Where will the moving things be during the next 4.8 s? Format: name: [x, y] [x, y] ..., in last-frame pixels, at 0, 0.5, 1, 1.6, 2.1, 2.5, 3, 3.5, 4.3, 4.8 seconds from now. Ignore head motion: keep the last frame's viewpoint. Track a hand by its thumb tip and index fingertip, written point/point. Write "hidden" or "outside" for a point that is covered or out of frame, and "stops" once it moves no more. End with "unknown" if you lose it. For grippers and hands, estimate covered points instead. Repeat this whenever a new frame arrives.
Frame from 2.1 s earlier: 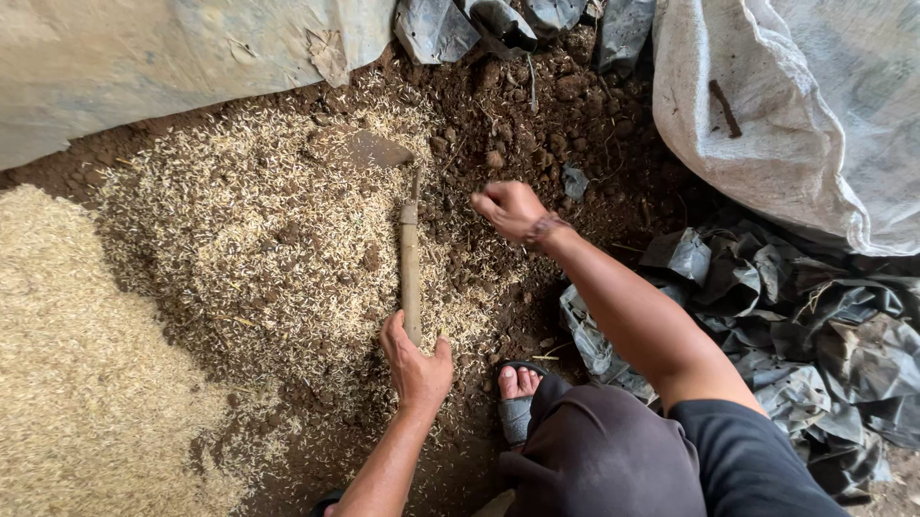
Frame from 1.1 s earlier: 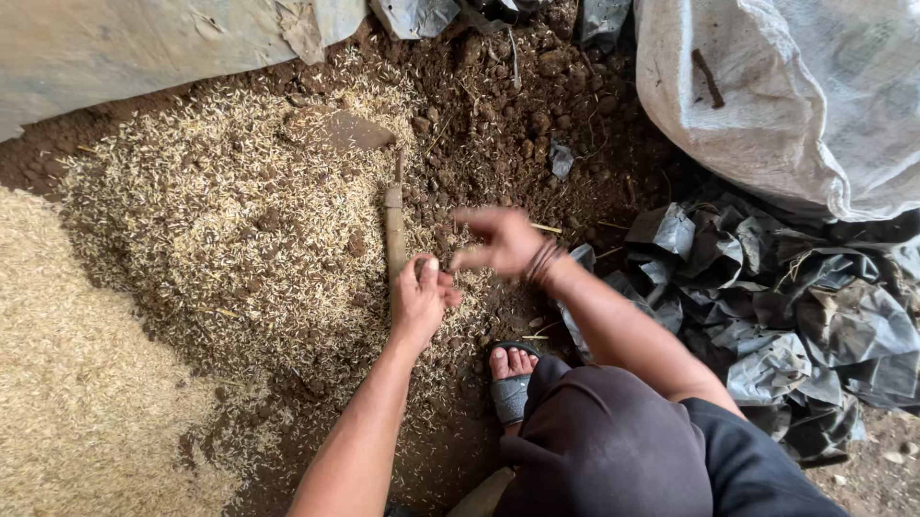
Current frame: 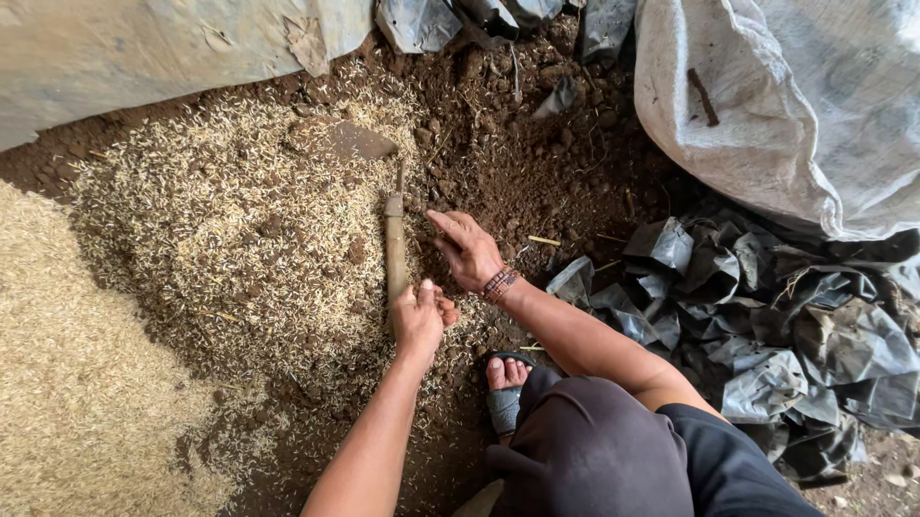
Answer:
crumpled black plastic seedling bag: hidden hidden hidden hidden hidden hidden hidden hidden [588, 235] [544, 264]
left hand: [430, 279]/[441, 290] [421, 263]/[428, 261] [435, 273]/[431, 275] [424, 278]/[442, 286] [437, 298]/[429, 292] [466, 292]/[437, 281] [454, 306]/[428, 291] [449, 325]/[432, 310] [468, 317]/[451, 305] [461, 322]/[444, 312]
right hand: [440, 243]/[431, 211] [433, 280]/[429, 233] [448, 278]/[448, 269] [448, 284]/[444, 269] [514, 144]/[554, 110] [469, 223]/[471, 183] [598, 178]/[618, 152] [616, 313]/[633, 302] [560, 255]/[560, 248] [543, 178]/[561, 152]

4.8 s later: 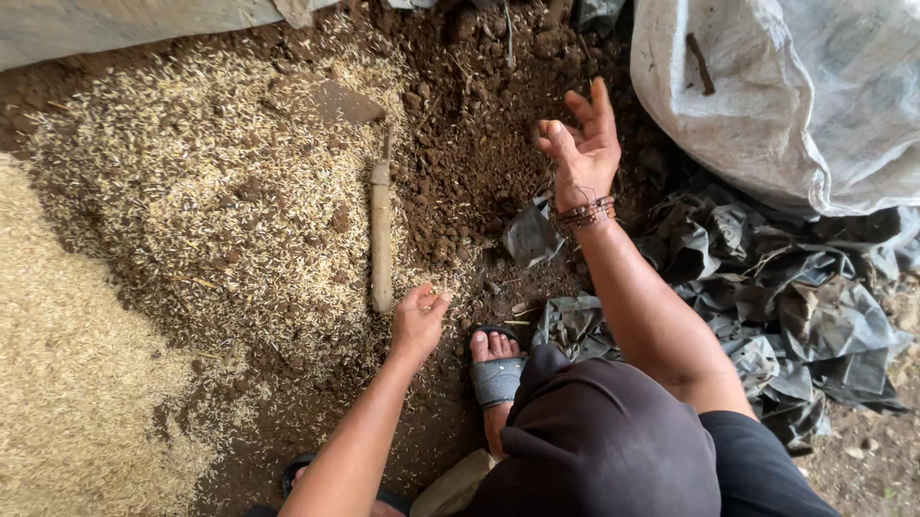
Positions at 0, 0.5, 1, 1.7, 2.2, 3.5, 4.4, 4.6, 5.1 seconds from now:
small hoe with wooden handle: [381, 174] [379, 176] [484, 197] [509, 236] [487, 222] [533, 189] [498, 221] [471, 223] [544, 211]
crumpled black plastic seedling bag: [532, 234] [655, 243] hidden hidden hidden hidden hidden hidden hidden
left hand: [446, 294]/[429, 284] [394, 285]/[366, 265] [459, 296]/[446, 288] [423, 308]/[427, 294] [437, 316]/[431, 295] [398, 210]/[382, 237] [371, 228]/[370, 209] [374, 226]/[360, 184] [414, 240]/[397, 199]
right hand: [534, 144]/[553, 118] [627, 245]/[655, 224] [526, 193]/[532, 183] [523, 212]/[519, 215] [451, 233]/[469, 226] [499, 220]/[505, 216] [475, 245]/[475, 221] [464, 250]/[462, 224] [516, 243]/[521, 237]

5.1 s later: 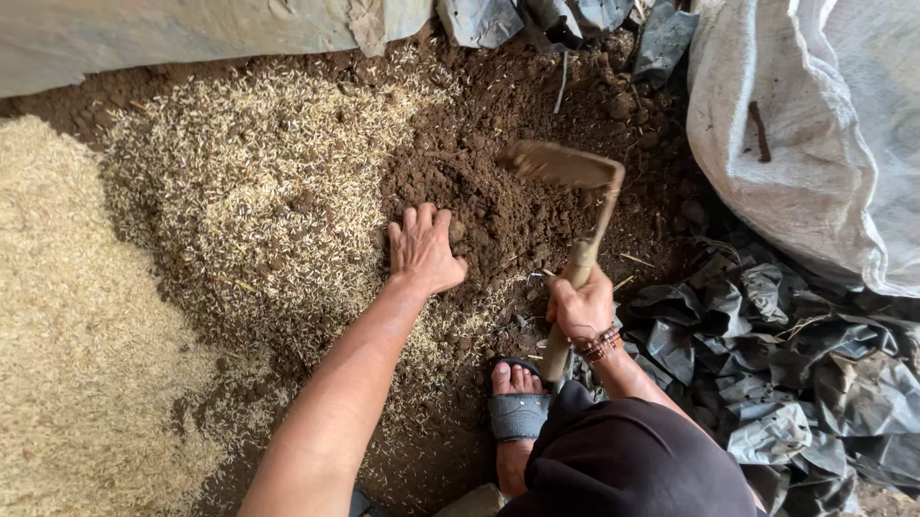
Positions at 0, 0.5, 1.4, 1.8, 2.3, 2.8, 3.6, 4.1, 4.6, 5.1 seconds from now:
small hoe with wooden handle: [585, 253] [541, 277] [569, 270] [578, 242] [546, 239] [532, 256] [584, 265] [550, 245] [552, 214] [525, 224]
left hand: [453, 267]/[441, 225] [433, 232]/[425, 223] [494, 261]/[498, 224] [501, 263]/[508, 247] [452, 213]/[438, 235] [435, 202]/[429, 158] [555, 88]/[486, 31] [460, 258]/[455, 272] [453, 272]/[458, 280] [456, 254]/[443, 253]
right hand: [556, 282]/[561, 276] [523, 304]/[527, 288] [542, 292]/[549, 288] [551, 270]/[558, 265] [522, 266]/[525, 250] [516, 285]/[519, 276] [549, 286]/[555, 288] [524, 271]/[528, 261] [526, 239]/[531, 221] [520, 257]/[519, 234]

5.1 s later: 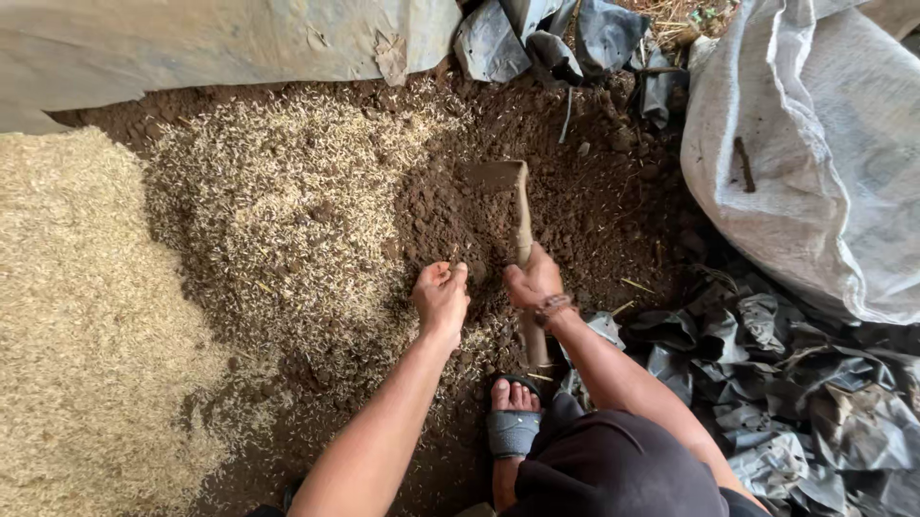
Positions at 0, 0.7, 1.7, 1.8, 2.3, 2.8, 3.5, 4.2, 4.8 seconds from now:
small hoe with wooden handle: [525, 240] [508, 242] [516, 268] [538, 264] [600, 215] [600, 215] [602, 216] [497, 288] [575, 236]
left hand: [459, 266]/[448, 265] [459, 283]/[450, 305] [446, 280]/[422, 271] [451, 287]/[424, 278] [466, 312]/[438, 300] [462, 322]/[439, 311] [474, 332]/[465, 349] [431, 247]/[460, 260] [335, 244]/[339, 248]
right hand: [521, 273]/[521, 252] [495, 274]/[497, 265] [502, 298]/[506, 292] [522, 296]/[525, 292] [565, 206]/[591, 177] [512, 203]/[517, 187] [583, 240]/[601, 233] [478, 320]/[490, 303] [543, 261]/[558, 249]

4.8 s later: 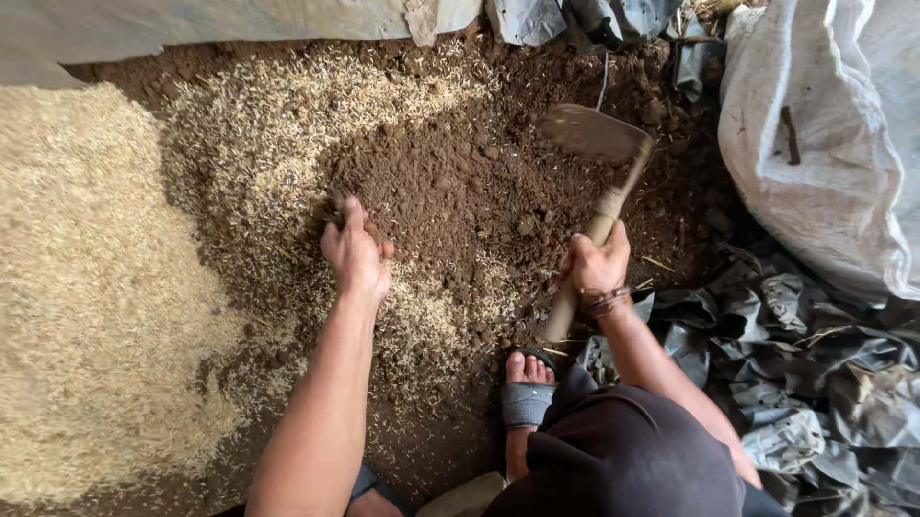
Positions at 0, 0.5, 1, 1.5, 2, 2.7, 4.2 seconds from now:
small hoe with wooden handle: [611, 204] [549, 231] [540, 196] [528, 201] [468, 238] [191, 264] [412, 177]
left hand: [361, 208]/[365, 212] [378, 222]/[374, 220] [407, 220]/[380, 203] [413, 264]/[373, 290] [374, 225]/[383, 224] [135, 316]/[119, 370] [310, 170]/[296, 150]
right hand: [572, 232]/[588, 220] [528, 268]/[540, 253] [515, 236]/[524, 215] [502, 243]/[512, 222] [462, 278]/[465, 255] [295, 264]/[299, 252] [447, 213]/[457, 200]

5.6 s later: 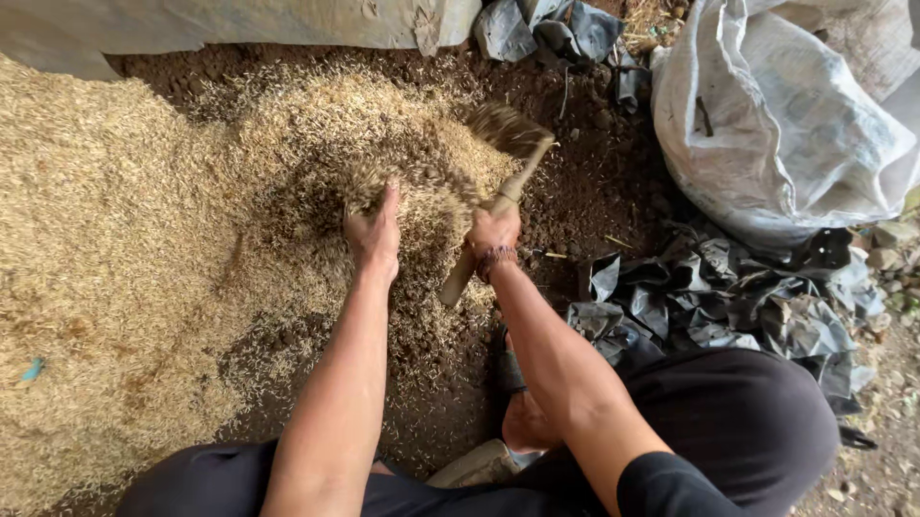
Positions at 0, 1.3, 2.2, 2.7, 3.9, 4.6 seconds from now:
small hoe with wooden handle: [510, 191] [550, 183] [585, 213] stops
left hand: [390, 188]/[385, 221] [396, 290]/[401, 298] [429, 262]/[435, 274] [397, 255]/[369, 247] [395, 261]/[377, 258] [404, 268]/[393, 270]
right hand: [473, 222]/[482, 212] [533, 215]/[540, 211] [422, 272]/[426, 263] [472, 224]/[470, 211] [593, 134]/[578, 144] [474, 208]/[479, 221]

